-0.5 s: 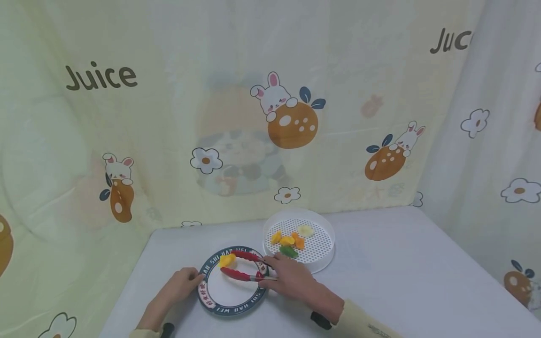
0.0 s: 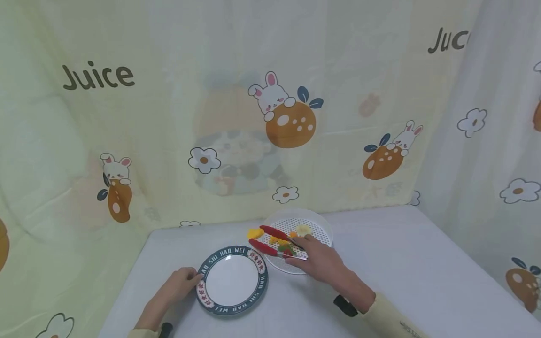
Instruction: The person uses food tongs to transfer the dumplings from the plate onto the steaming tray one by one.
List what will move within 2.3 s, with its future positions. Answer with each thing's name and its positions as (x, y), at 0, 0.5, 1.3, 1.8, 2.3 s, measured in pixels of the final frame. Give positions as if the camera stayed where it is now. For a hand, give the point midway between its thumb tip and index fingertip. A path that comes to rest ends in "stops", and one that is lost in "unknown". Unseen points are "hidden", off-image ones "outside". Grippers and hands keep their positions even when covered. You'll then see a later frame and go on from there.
red-tipped metal food tongs: (280, 243) (306, 238) (311, 241) (279, 266) hidden
yellow dumpling: (255, 233) (286, 229) (289, 233) stops
right hand: (297, 249) (323, 245) (329, 248) (300, 269) unknown

